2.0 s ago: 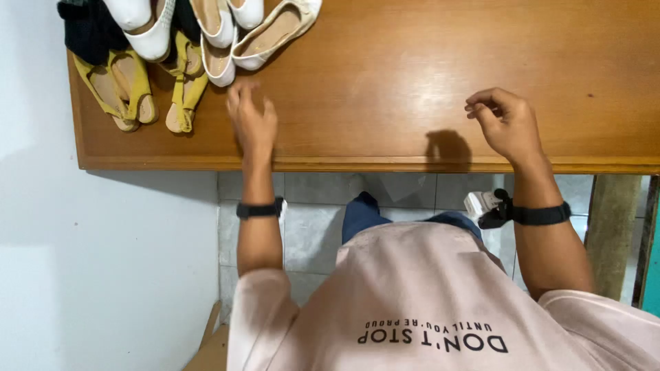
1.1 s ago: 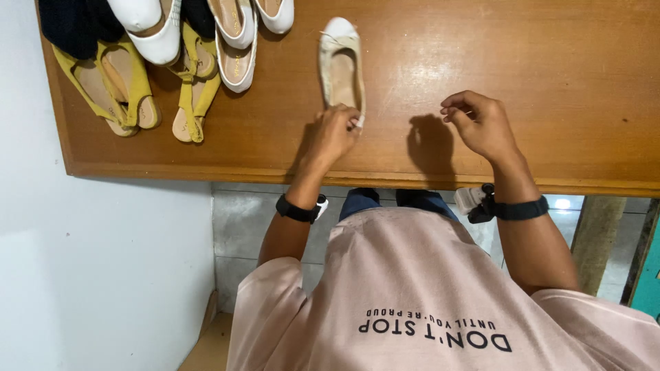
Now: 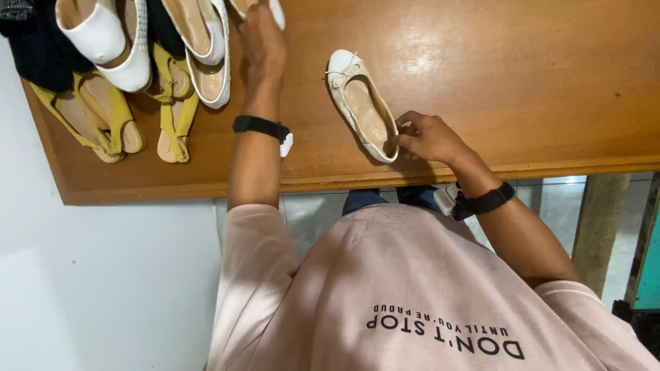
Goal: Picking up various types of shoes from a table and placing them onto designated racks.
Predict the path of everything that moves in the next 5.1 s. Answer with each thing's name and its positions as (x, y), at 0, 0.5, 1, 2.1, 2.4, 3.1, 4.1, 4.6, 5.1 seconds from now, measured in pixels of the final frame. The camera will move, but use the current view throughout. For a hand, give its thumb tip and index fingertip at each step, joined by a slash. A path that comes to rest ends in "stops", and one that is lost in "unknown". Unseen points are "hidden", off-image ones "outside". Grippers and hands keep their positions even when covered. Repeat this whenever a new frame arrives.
cream ballet flat with white toe cap and bow: (362, 106) (362, 106) (367, 99) (398, 107) (449, 125) outside outside outside outside
cream ballet flat with white toe cap and bow: (258, 10) (441, 36) (456, 108) (461, 122) (537, 164) outside outside outside outside
left hand: (266, 18)/(266, 8) (417, 80)/(428, 65) (408, 134)/(409, 120) (396, 153)/(380, 115) (432, 175)/(428, 129) (658, 340)/outside outside outside outside
right hand: (398, 137)/(397, 128) (467, 113)/(464, 100) (460, 126)/(465, 115) (439, 154)/(457, 121) (480, 187)/(513, 154) outside outside outside outside

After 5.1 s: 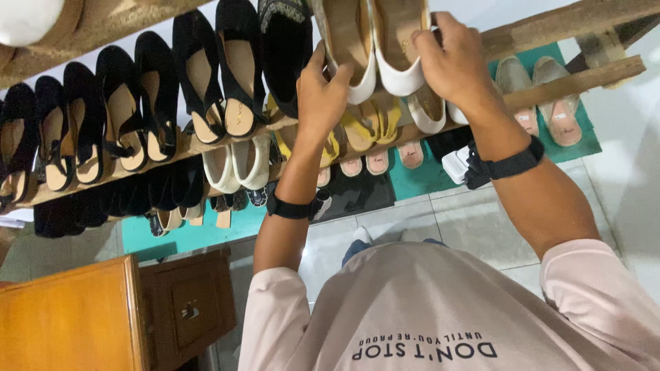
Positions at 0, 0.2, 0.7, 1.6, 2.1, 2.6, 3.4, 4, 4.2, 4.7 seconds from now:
cream ballet flat with white toe cap and bow: (348, 41) (348, 41) (353, 54) hidden hidden hidden hidden hidden hidden hidden
cream ballet flat with white toe cap and bow: (400, 39) (398, 38) (399, 53) hidden hidden hidden hidden hidden hidden hidden
left hand: (347, 65)/(335, 42) (348, 64)/(328, 37) (356, 65)/(331, 38) (153, 320)/(141, 308) outside outside outside outside outside outside
right hand: (419, 32)/(424, 30) (417, 35)/(419, 35) (421, 26)/(424, 32) (251, 219)/(251, 213) outside outside outside outside outside outside

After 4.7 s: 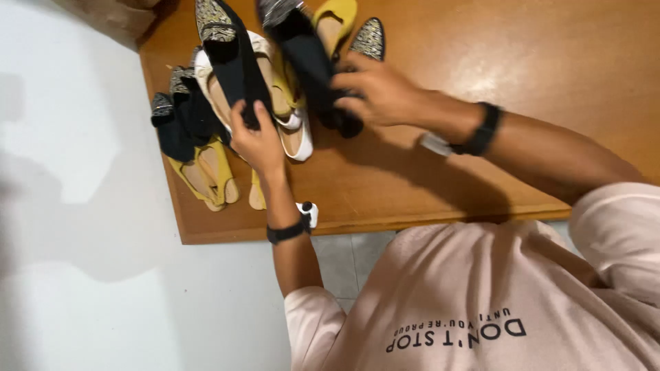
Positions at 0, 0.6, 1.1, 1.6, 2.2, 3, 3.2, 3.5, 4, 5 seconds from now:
black loafer with gold patterned toe: (233, 57) (562, 107) (546, 125) (552, 126) outside outside outside outside outside outside
black loafer with silver patterned toe: (302, 54) (634, 104) (625, 117) (615, 131) outside outside outside outside outside outside
left hand: (257, 106)/(246, 101) (542, 159)/(525, 161) (538, 168)/(518, 140) (537, 170)/(529, 138) outside outside outside outside outside outside
right hand: (341, 108)/(333, 87) (601, 189)/(597, 174) (603, 179)/(645, 136) (580, 188)/(615, 161) outside outside outside outside outside outside

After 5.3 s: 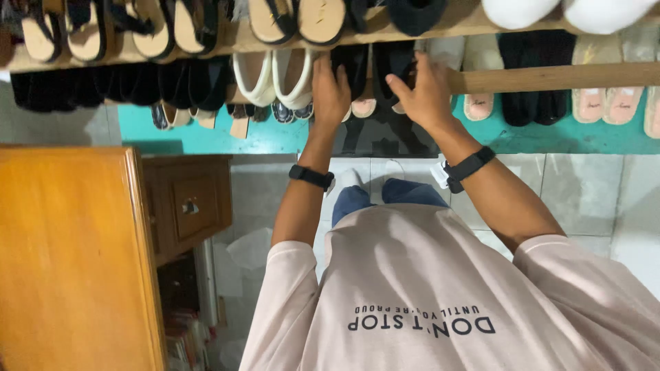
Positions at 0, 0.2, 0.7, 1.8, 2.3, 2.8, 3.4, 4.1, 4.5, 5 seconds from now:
black loafer with gold patterned toe: (353, 70) (347, 66) (311, 91) hidden hidden hidden hidden hidden hidden hidden
black loafer with silver patterned toe: (393, 68) (392, 62) (340, 86) stops
left hand: (338, 69)/(326, 47) (337, 70)/(321, 55) (205, 212)/(206, 200) outside outside outside outside outside outside outside
right hand: (388, 80)/(415, 52) (391, 76)/(416, 53) (329, 120)/(326, 116) (22, 353)/(23, 355) outside outside outside outside outside outside

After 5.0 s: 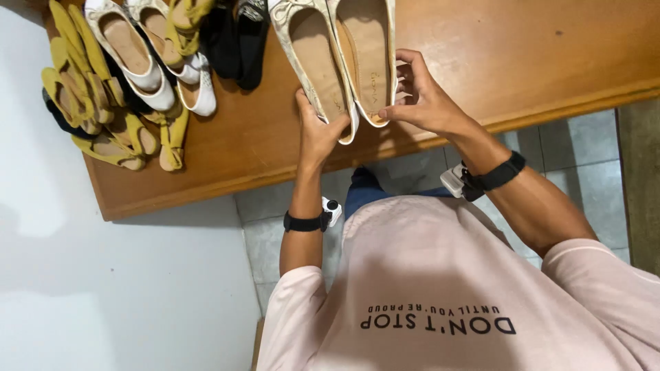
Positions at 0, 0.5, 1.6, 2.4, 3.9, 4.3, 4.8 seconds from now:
cream ballet flat with white heel and bow: (312, 64) (379, 70) (455, 35) (570, 79) outside outside outside
cream ballet flat with white heel and bow: (365, 54) (435, 70) (504, 54) (605, 109) outside outside outside
left hand: (351, 112)/(318, 82) (408, 104)/(384, 89) (465, 96)/(447, 68) (559, 156)/(555, 102) outside outside outside
right hand: (382, 116)/(390, 53) (444, 133)/(469, 71) (489, 133)/(529, 83) (552, 191)/(608, 158) outside outside outside

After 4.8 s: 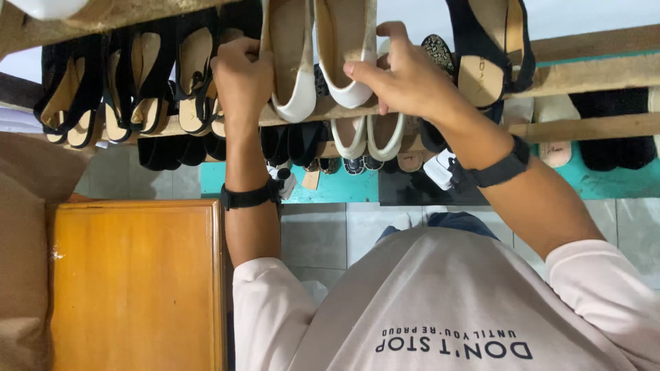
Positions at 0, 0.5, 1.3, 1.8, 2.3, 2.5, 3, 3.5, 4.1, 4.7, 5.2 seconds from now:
cream ballet flat with white heel and bow: (289, 57) (284, 62) (282, 58) (292, 68) (273, 107) hidden hidden hidden hidden hidden hidden
cream ballet flat with white heel and bow: (345, 49) (337, 55) (337, 52) (335, 65) (335, 99) (335, 99) hidden hidden hidden hidden hidden
left hand: (262, 50)/(262, 47) (258, 45)/(251, 42) (287, 78)/(271, 63) (298, 82)/(291, 75) (267, 138)/(255, 119) (208, 229)/(194, 213) outside outside outside outside outside
right hand: (351, 69)/(378, 32) (339, 82)/(368, 39) (338, 85)/(353, 36) (333, 115)/(337, 96) (328, 126)/(323, 89) (326, 149)/(319, 124) (165, 322)/(161, 324) (128, 363)/(128, 362) outside outside outside

